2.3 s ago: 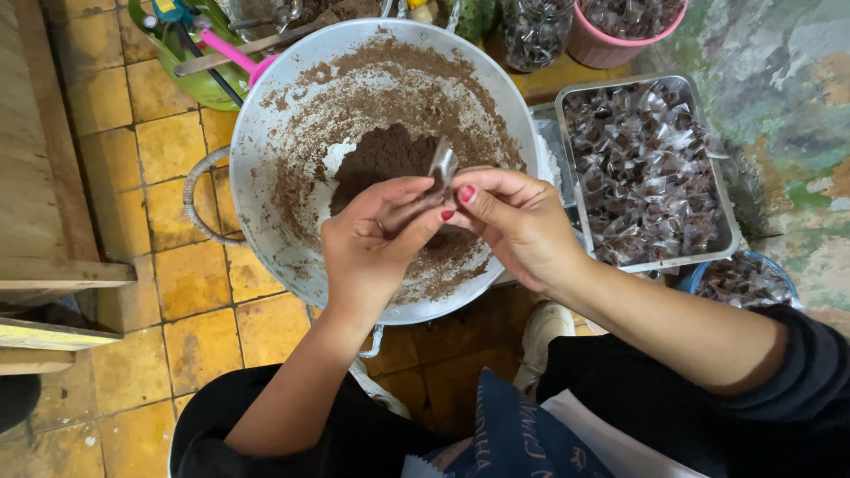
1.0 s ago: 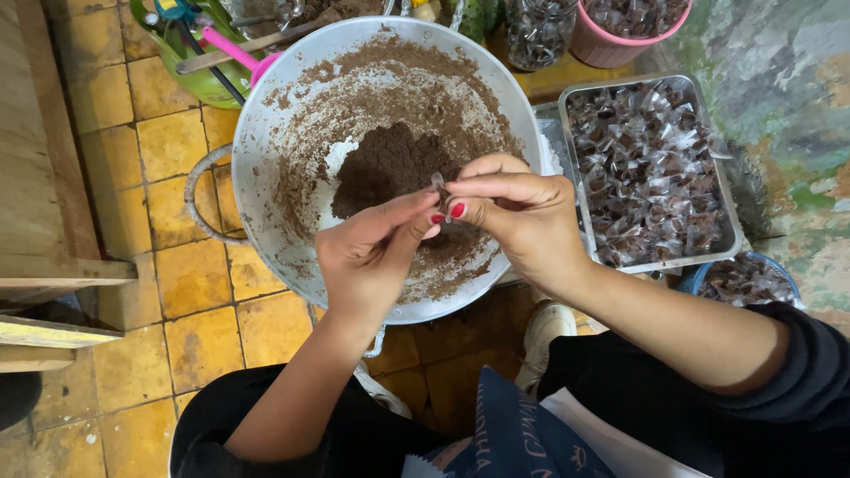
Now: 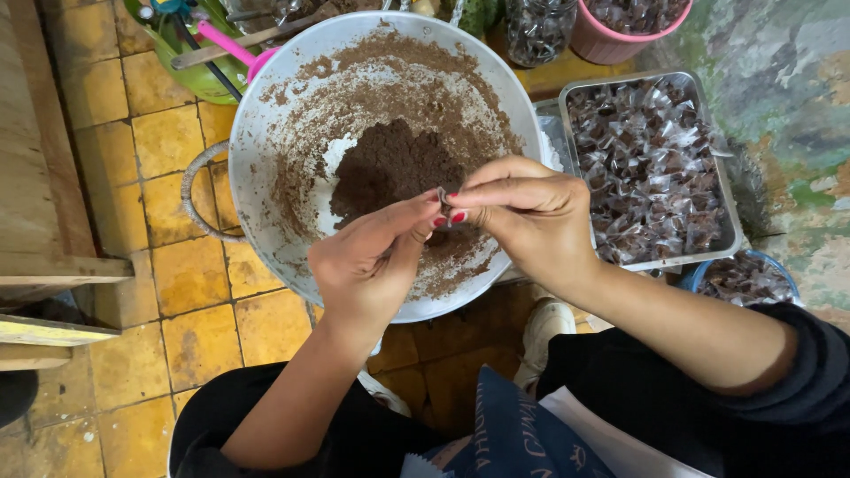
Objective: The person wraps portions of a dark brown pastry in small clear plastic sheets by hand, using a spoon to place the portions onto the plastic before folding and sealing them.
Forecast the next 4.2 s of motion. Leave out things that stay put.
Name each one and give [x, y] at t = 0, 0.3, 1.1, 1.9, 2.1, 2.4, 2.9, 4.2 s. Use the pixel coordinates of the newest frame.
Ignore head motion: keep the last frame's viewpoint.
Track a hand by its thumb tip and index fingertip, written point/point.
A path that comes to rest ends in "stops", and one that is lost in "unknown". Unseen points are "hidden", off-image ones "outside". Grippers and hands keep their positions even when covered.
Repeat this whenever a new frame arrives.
brown pastry in clear wrapper: [445, 208] [445, 212] [490, 204] [541, 200] [543, 208] [545, 207] [533, 203] hidden
left hand: [428, 214]/[427, 195] [426, 212]/[428, 203] [458, 208]/[460, 187] [527, 220]/[529, 198] [532, 225]/[531, 205] [532, 224]/[534, 205] [515, 211]/[517, 194] [464, 224]/[484, 240]
right hand: [467, 208]/[456, 195] [472, 208]/[459, 200] [537, 174]/[514, 155] [562, 207]/[544, 195] [563, 216]/[551, 203] [561, 217]/[552, 210] [550, 209]/[540, 188] [603, 209]/[596, 193]

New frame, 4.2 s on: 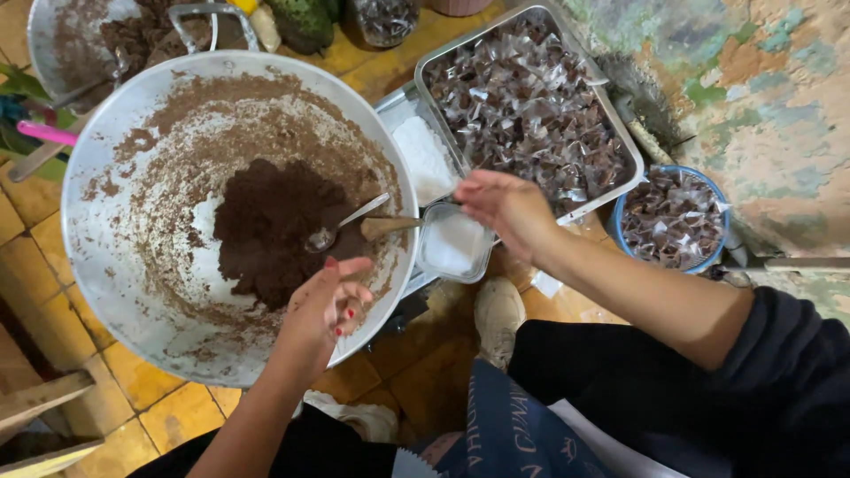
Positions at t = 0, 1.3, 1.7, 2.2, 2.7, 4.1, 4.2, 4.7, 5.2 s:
small clear plastic sheet: hidden [211, 259] [175, 256] [185, 266] [185, 259] [162, 268] [163, 269] [172, 256] [194, 250]
dark brown pastry portion: hidden hidden hidden hidden hidden [56, 341] [63, 334] [128, 287] [202, 255]
metal spoon: [348, 220] [348, 220] [348, 220] [315, 213] [318, 218] [169, 337] [167, 335] [169, 324] [183, 304]
left hand: [332, 264]/[367, 267] [171, 270]/[183, 247] [137, 261]/[161, 245] [161, 269]/[180, 254] [162, 271]/[176, 248] [166, 300]/[181, 279] [165, 300]/[180, 279] [172, 290]/[185, 262] [182, 287]/[193, 245]
right hand: [483, 189]/[475, 173] [377, 217]/[372, 205] [374, 206]/[375, 203] [312, 225]/[309, 217] [320, 221]/[306, 222] [223, 358]/[196, 355] [222, 357]/[199, 348] [224, 354]/[201, 348] [230, 320]/[216, 317]

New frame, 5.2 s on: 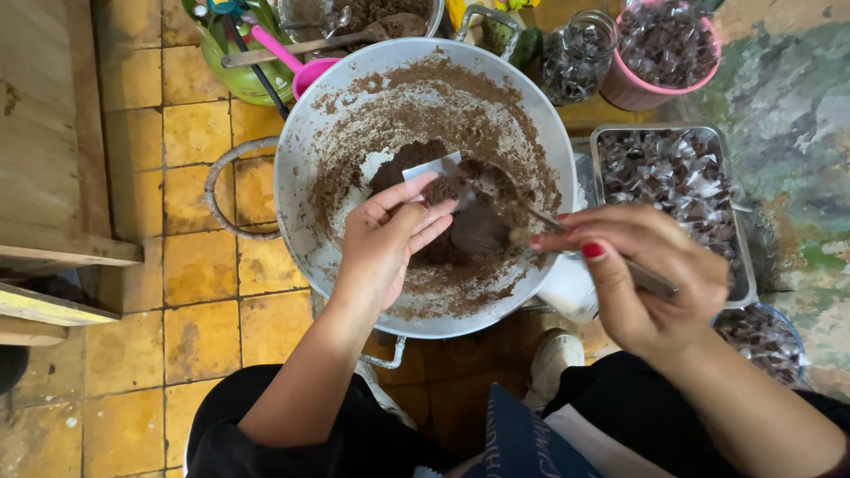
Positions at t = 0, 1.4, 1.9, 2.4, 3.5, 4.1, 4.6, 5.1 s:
small clear plastic sheet: [438, 183] [453, 200] [467, 211] [478, 224] [483, 225] [490, 232] stops
dark brown pastry portion: [442, 190] [452, 205] [465, 216] [475, 227] [480, 229] [486, 235] [487, 229] [491, 228]
metal spoon: [534, 212] [494, 229] [508, 228] hidden hidden hidden hidden hidden
left hand: [419, 206]/[432, 179] [435, 218]/[448, 195] [448, 227]/[464, 204] [456, 235]/[471, 215] [473, 248]/[487, 210] [474, 254]/[492, 222] [469, 252]/[477, 203] [470, 241]/[470, 222]
right hand: [586, 238]/[570, 232] [514, 228]/[510, 223] [533, 244]/[529, 237] [510, 251]/[512, 231] [500, 227]/[506, 204] [492, 239]/[491, 193] [505, 215]/[504, 186] [511, 213]/[517, 196]

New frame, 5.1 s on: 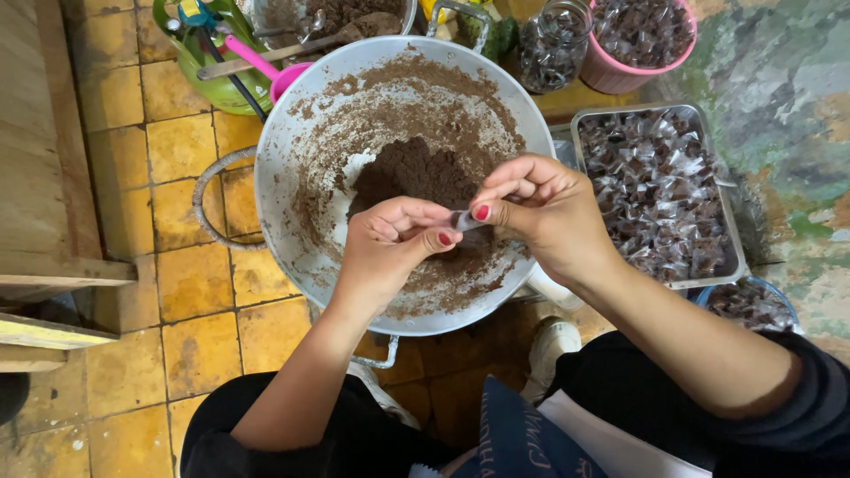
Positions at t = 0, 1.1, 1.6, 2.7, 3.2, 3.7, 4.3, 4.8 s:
small clear plastic sheet: [466, 219] [455, 236] [468, 209] [472, 205] [476, 213] [474, 216] [468, 210] [465, 209]
left hand: [448, 235]/[448, 215] [453, 254]/[452, 233] [471, 241]/[454, 204] [447, 213]/[455, 197] [463, 232]/[462, 201] [452, 219]/[458, 204] [458, 228]/[454, 199] [451, 219]/[451, 201]
right hand: [485, 204]/[490, 186] [468, 245]/[472, 236] [495, 195]/[504, 178] [504, 209]/[492, 195] [502, 210]/[494, 202] [498, 213]/[489, 208] [491, 215]/[484, 199] [489, 215]/[475, 203]

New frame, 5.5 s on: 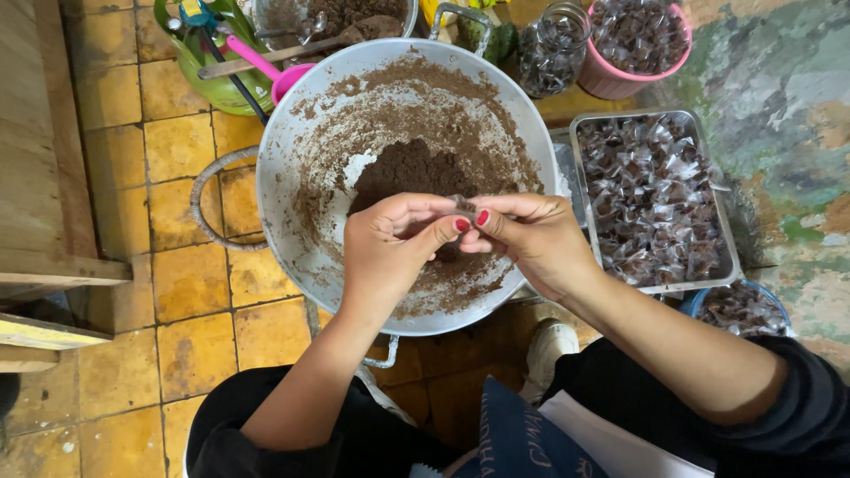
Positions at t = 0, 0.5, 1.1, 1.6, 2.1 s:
left hand: [456, 219]/[453, 204] [448, 220]/[444, 214] [451, 219]/[435, 225] [452, 227]/[432, 229] [466, 237]/[450, 203]

